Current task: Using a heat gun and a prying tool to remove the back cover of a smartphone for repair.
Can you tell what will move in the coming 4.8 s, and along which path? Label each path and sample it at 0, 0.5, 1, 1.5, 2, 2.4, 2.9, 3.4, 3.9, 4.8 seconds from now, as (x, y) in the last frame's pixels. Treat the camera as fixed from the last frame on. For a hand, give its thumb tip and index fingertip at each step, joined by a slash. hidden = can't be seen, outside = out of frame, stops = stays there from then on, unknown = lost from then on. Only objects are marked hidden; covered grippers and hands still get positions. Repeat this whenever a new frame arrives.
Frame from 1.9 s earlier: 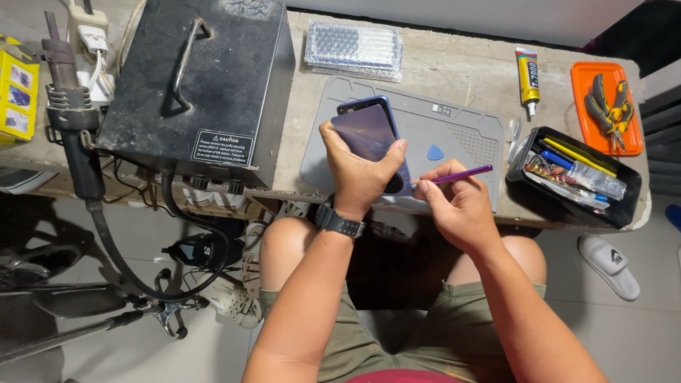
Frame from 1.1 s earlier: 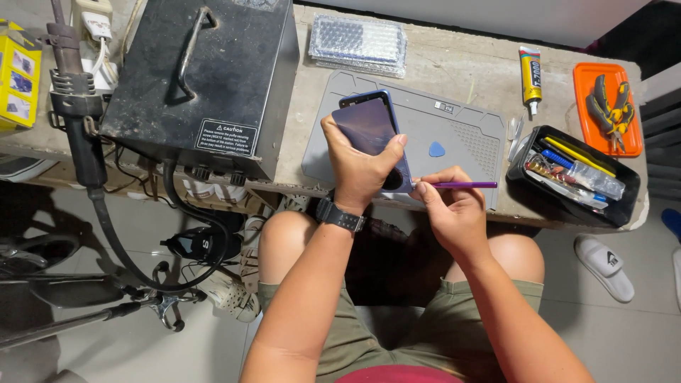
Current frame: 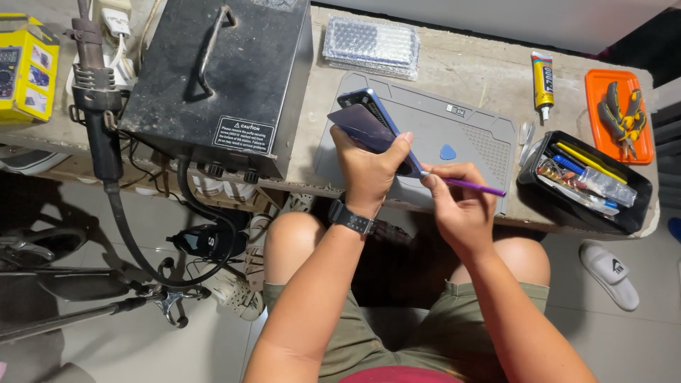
purple-handled craft knife: (463, 184) (467, 178) (477, 181) (466, 184) (441, 199) (465, 172) (464, 175) (465, 174) (466, 183) (469, 167)
left hand: (413, 139)/(363, 120) (419, 145)/(369, 121) (418, 140)/(370, 121) (412, 131)/(352, 120) (407, 129)/(345, 121) (408, 135)/(347, 117) (402, 135)/(347, 113) (411, 139)/(356, 117) (413, 137)/(361, 117) (414, 127)/(363, 116)
right hand: (427, 175)/(435, 172) (430, 175)/(436, 173) (442, 176)/(446, 175) (435, 169)/(442, 169) (421, 172)/(423, 171) (427, 167)/(434, 162) (429, 168)/(432, 165) (429, 171)/(437, 169) (432, 174)/(439, 174) (433, 153)/(434, 152)

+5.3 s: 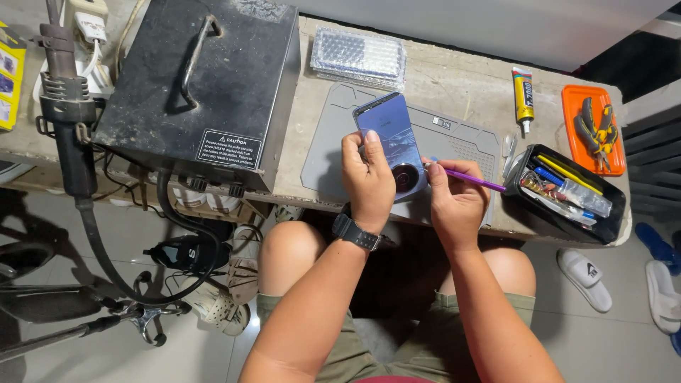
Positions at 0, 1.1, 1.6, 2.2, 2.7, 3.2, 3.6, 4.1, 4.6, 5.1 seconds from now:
purple-handled craft knife: (465, 177) (448, 180) (457, 178) (448, 179) (445, 182) (451, 186) (453, 184) (456, 196) (461, 192) (491, 197)
left hand: (369, 136)/(371, 142) (369, 137)/(371, 148) (359, 134)/(365, 146) (363, 134)/(367, 146) (355, 137)/(363, 149) (416, 148)/(365, 135) (413, 149)/(367, 131) (413, 149)/(370, 133) (408, 150)/(369, 135) (405, 149)/(367, 138)
right hand: (433, 163)/(438, 164) (424, 165)/(432, 163) (427, 165)/(431, 163) (424, 166)/(429, 164) (421, 169)/(428, 164) (422, 177)/(428, 172) (424, 177)/(428, 171) (421, 186)/(428, 181) stops

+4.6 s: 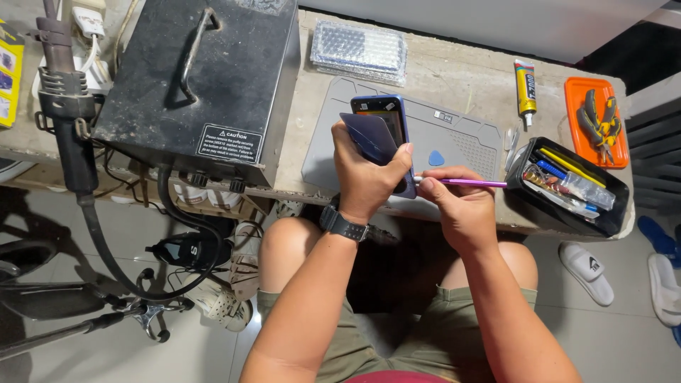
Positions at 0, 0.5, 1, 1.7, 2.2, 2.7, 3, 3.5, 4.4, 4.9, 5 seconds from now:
blue smartphone with loose back cover: (382, 144) (381, 143) (374, 139) (370, 137) (366, 136) (371, 136) (376, 137) (374, 134) (356, 131) stops
purple-handled craft knife: (461, 182) (491, 184) (503, 125) (495, 128) (495, 128) (495, 128) (495, 128) (495, 128) (475, 128) (442, 103) (447, 102)
blue triangular prying pick: (436, 159) (436, 159) (436, 159) (425, 157) (414, 156) (411, 158) (411, 161) (411, 165) hidden hidden hidden
left hand: (408, 144)/(368, 128) (405, 143)/(367, 132) (396, 139)/(356, 125) (397, 144)/(348, 121) (391, 140)/(345, 118) (405, 141)/(353, 116) (410, 143)/(357, 117) (404, 140)/(354, 117) (380, 134)/(332, 117) (380, 134)/(337, 118) (382, 134)/(340, 119)
right hand: (421, 178)/(427, 173) (421, 182)/(430, 174) (464, 158)/(467, 153) (435, 169)/(429, 159) (422, 155)/(414, 142) (419, 156)/(409, 154) (418, 164)/(407, 168) (417, 168)/(413, 165) (472, 146)/(474, 135) (459, 107)/(453, 106) (451, 109)/(449, 103)

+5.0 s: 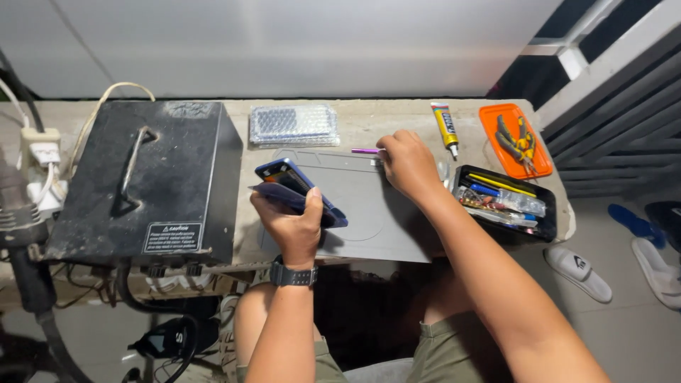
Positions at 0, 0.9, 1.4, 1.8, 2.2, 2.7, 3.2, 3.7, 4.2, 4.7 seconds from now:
blue smartphone with loose back cover: (299, 194) (314, 192) (325, 188) (318, 188) (314, 188) (306, 189) (304, 190) (300, 196) stops
blue triangular prying pick: hidden hidden hidden (353, 220) (351, 219) (346, 219) (340, 223) (334, 229) stops
left hand: (319, 191)/(278, 187) (342, 193)/(298, 183) (349, 197)/(307, 179) (342, 193)/(302, 178) (338, 191)/(300, 180) (328, 187)/(291, 181) (323, 193)/(287, 178) (316, 208)/(281, 187) (319, 209)/(283, 189) (323, 213)/(285, 191)
right hand: (383, 155)/(380, 150) (359, 212)/(350, 214) (364, 215)/(358, 223) (363, 217)/(357, 216) (357, 219)/(354, 217) (353, 222)/(350, 218) (348, 224)/(342, 220) (343, 228)/(334, 227) (347, 229)/(340, 228) (341, 227)/(336, 236)

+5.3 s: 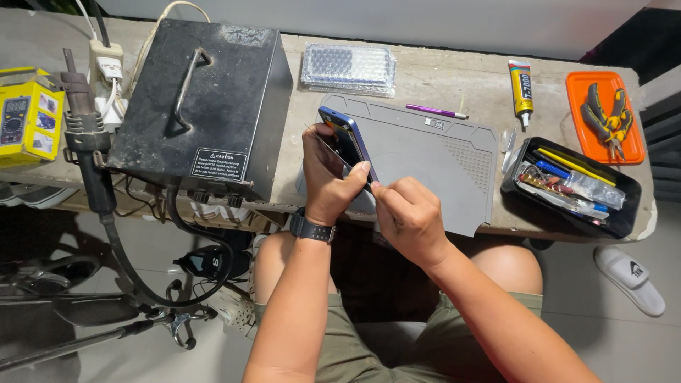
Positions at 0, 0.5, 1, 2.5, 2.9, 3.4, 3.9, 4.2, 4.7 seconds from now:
blue smartphone with loose back cover: (348, 148) (347, 148) (351, 145) (361, 145) (370, 144) (400, 151) (366, 146) (355, 144) (350, 143)
blue triangular prying pick: hidden hidden (379, 184) (389, 189) (391, 195) (392, 197) (392, 200) (389, 197) (384, 194)
left hand: (366, 166)/(332, 140) (364, 162)/(329, 136) (369, 164)/(332, 137) (380, 160)/(344, 130) (384, 164)/(350, 131) (407, 179)/(382, 138) (385, 166)/(351, 132) (376, 155)/(340, 128) (370, 149)/(333, 125)
right hand: (380, 188)/(373, 195) (380, 187)/(371, 187) (391, 183)/(383, 183) (397, 190)/(392, 190) (401, 198)/(396, 197) (408, 205)/(406, 215) (398, 203)/(394, 208) (394, 198)/(391, 204) (389, 197)/(389, 207)

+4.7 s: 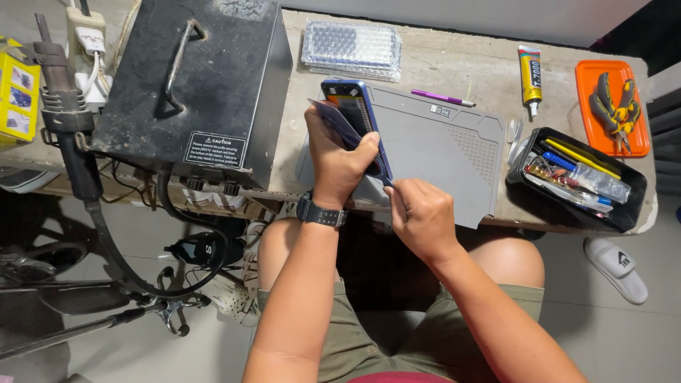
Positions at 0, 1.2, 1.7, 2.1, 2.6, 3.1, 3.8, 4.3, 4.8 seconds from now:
blue smartphone with loose back cover: (354, 130) (356, 132) (354, 131) (353, 131) (357, 133) (360, 136) (360, 137) (358, 136) (331, 140)
blue triangular prying pick: (388, 184) (401, 175) (398, 175) (397, 175) (400, 181) (399, 176) hidden hidden hidden
left hand: (375, 136)/(337, 109) (368, 126)/(333, 118) (367, 126)/(333, 120) (365, 125)/(332, 118) (371, 135)/(336, 118) (377, 147)/(340, 123) (380, 147)/(342, 122) (377, 144)/(340, 121) (352, 140)/(312, 129)
right hand: (393, 187)/(393, 197) (409, 176)/(408, 185) (408, 178)/(404, 186) (408, 176)/(404, 185) (412, 182)/(408, 192) (408, 173)/(407, 183) (407, 169)/(403, 177) (404, 167)/(403, 177) (384, 168)/(382, 174)

